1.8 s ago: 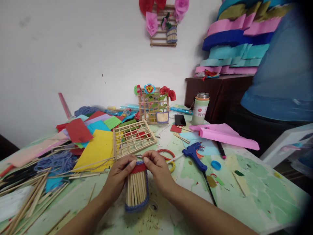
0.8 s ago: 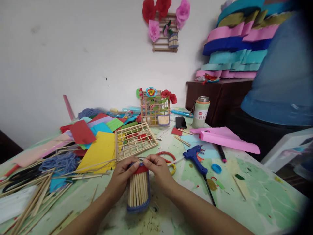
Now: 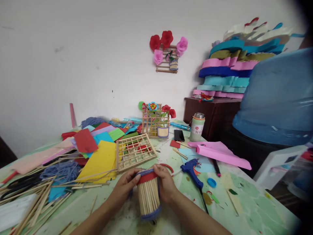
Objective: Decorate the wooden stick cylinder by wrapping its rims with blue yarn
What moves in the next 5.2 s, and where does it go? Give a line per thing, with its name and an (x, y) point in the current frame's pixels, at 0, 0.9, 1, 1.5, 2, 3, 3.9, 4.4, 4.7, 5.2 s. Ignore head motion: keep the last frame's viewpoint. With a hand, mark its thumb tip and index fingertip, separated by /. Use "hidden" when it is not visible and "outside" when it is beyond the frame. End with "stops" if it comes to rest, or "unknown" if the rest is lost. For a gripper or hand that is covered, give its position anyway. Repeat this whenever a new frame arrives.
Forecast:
wooden stick cylinder with red band: (149, 194) (148, 179) (148, 179) (145, 182) (134, 182) (137, 177) (133, 163) stops
blue hot glue gun: (191, 170) (191, 170) (191, 170) (191, 170) (191, 170) (190, 167) (170, 166) (153, 169) (153, 171) (151, 173)
braided blue yarn strand: (146, 172) (143, 165) (143, 166) (142, 167) (138, 167) (136, 165) (141, 161) hidden hidden hidden
left hand: (140, 174)/(143, 172) (132, 170)/(135, 168) (133, 171)/(136, 169) (133, 173)/(137, 169) (133, 170)/(135, 169) (136, 171)/(134, 164) (135, 169)/(135, 160) (144, 167)/(146, 166) (143, 171)/(145, 169) (142, 172)/(142, 171)
right hand: (154, 166)/(154, 171) (154, 166)/(147, 170) (154, 166)/(146, 169) (150, 170)/(138, 178) unknown

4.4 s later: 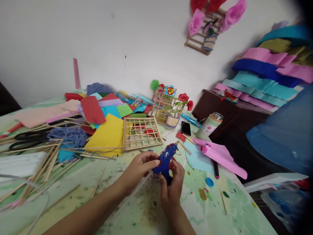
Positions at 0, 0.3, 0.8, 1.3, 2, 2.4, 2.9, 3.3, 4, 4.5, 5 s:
wooden stick cylinder with red band: (156, 160) (156, 160) (156, 160) (156, 160) (156, 160) (156, 160) (156, 160) (156, 160) (167, 167) (171, 163) (157, 167)
blue hot glue gun: (165, 163) (164, 164) (163, 166) (167, 168) (165, 165) (165, 164) (172, 163) (175, 162) (194, 165) (205, 176) (173, 190)
braided blue yarn strand: hidden hidden hidden hidden hidden hidden hidden hidden (173, 159) (177, 150) (169, 160)
left hand: (160, 161)/(161, 159) (158, 164)/(159, 161) (156, 165)/(156, 163) (159, 168)/(160, 166) (160, 169)/(161, 164) (160, 168)/(161, 164) (163, 173)/(161, 171) (164, 175)/(159, 180) (172, 163)/(162, 163) (163, 154)/(164, 147) (154, 158)/(153, 152)
right hand: (164, 174)/(172, 160) (162, 175)/(172, 161) (160, 178)/(168, 164) (163, 178)/(173, 164) (163, 176)/(170, 161) (163, 176)/(168, 162) (169, 173)/(175, 161) (172, 172)/(178, 161) (185, 173)/(193, 164) (198, 185)/(195, 170) (167, 200)/(160, 191)

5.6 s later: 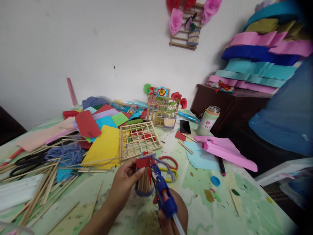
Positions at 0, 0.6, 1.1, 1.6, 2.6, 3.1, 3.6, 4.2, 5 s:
wooden stick cylinder with red band: (144, 176) (144, 175) (144, 175) (145, 175) (150, 187) (151, 188) (152, 188) (149, 191) (147, 192)
blue hot glue gun: (162, 189) (161, 188) (160, 189) (196, 159) (184, 162) stops
braided blue yarn strand: (162, 163) (162, 162) (162, 163) (161, 162) (161, 173) (162, 173) (151, 173) (147, 174) (145, 170)
left hand: (145, 168)/(145, 162) (145, 168)/(145, 162) (145, 167)/(145, 161) (144, 165)/(144, 159) (151, 177)/(152, 169) (151, 176)/(153, 168) (153, 178)/(153, 171) (153, 178)/(150, 166) (144, 166)/(149, 161)
right hand: (163, 208)/(156, 201) (160, 205)/(156, 204) (158, 208)/(156, 205) (191, 165)/(192, 168) (161, 169)/(156, 162) (161, 166)/(156, 162) (157, 166)/(156, 165) (154, 167)/(155, 170) (154, 167)/(154, 171)

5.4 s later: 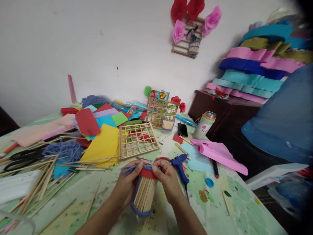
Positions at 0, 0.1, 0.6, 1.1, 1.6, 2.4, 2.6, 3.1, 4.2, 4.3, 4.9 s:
wooden stick cylinder with red band: (144, 191) (145, 191) (144, 188) (142, 187) (144, 191) (146, 185) (142, 182) (141, 175) (143, 180) stops
braided blue yarn strand: (143, 167) (144, 166) (147, 165) (146, 164) (148, 167) (145, 163) (136, 164) (136, 160) (159, 168) stops
left hand: (145, 164)/(145, 164) (146, 165)/(144, 166) (143, 164)/(141, 164) (138, 163)/(141, 156) (143, 166)/(148, 161) (140, 162)/(139, 160) (140, 161)/(138, 160) (139, 159)/(136, 156) (147, 223)/(151, 234) (142, 218)/(148, 226) (140, 205)/(139, 215)
right hand: (153, 167)/(154, 170) (155, 166)/(155, 169) (159, 161)/(154, 165) (173, 159)/(169, 166) (168, 163)/(164, 166) (175, 164)/(171, 168) (180, 166)/(179, 172) (165, 174)/(174, 180) (150, 206)/(154, 182) (148, 207)/(152, 183) (180, 186)/(142, 182)

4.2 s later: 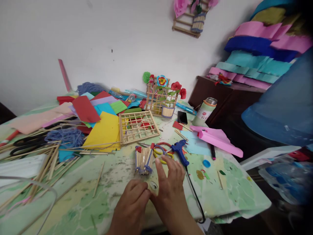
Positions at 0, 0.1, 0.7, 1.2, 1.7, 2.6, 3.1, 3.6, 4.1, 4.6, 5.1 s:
wooden stick cylinder with red band: (144, 160) (144, 160) (144, 160) (144, 160) (144, 160) (144, 160) (150, 157) (144, 151) (142, 140) (141, 139) (140, 139)
blue hot glue gun: (179, 149) (179, 149) (179, 149) (179, 149) (179, 149) (179, 149) (180, 148) (202, 152) (168, 177) (157, 169) (158, 168)
left hand: (149, 194)/(153, 202) (145, 191)/(150, 197) (142, 180)/(142, 189) (143, 179)/(145, 176) (143, 184)/(148, 181) (147, 164)/(147, 154) (151, 150)/(152, 147) (145, 148)/(143, 141) (145, 150)/(146, 144) stops
right hand: (152, 182)/(155, 160) (150, 182)/(154, 161) (180, 164)/(144, 162) (150, 178)/(144, 174) (147, 178)/(148, 183) (186, 164)/(182, 169) (179, 163)/(184, 155) (194, 162)/(193, 155) (166, 195)/(162, 175) (154, 181)/(157, 179) (154, 179)/(158, 181)

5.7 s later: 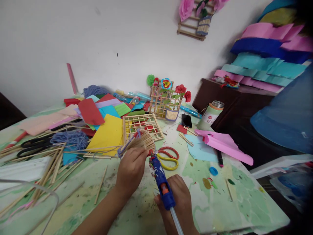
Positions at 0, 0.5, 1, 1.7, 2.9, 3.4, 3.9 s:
wooden stick cylinder with red band: (139, 143) (137, 143) (140, 142) (142, 170) (148, 160) (153, 155) (146, 151)
blue hot glue gun: (161, 180) (167, 180) (192, 166) (180, 153) (186, 168) stops
braided blue yarn strand: hidden hidden (154, 157) (155, 170) (148, 152) (154, 149) (156, 144)
left hand: (147, 156)/(150, 152) (146, 158)/(151, 153) (146, 155)/(149, 151) (152, 162)/(152, 160) (156, 170)/(156, 173) (154, 165)/(159, 165) (155, 167)/(161, 165)
right hand: (155, 194)/(164, 195) (163, 191)/(171, 199) (187, 171)/(184, 175) (173, 162)/(171, 155) (150, 161)/(156, 161) (155, 160)/(156, 159) (154, 158)/(157, 154)

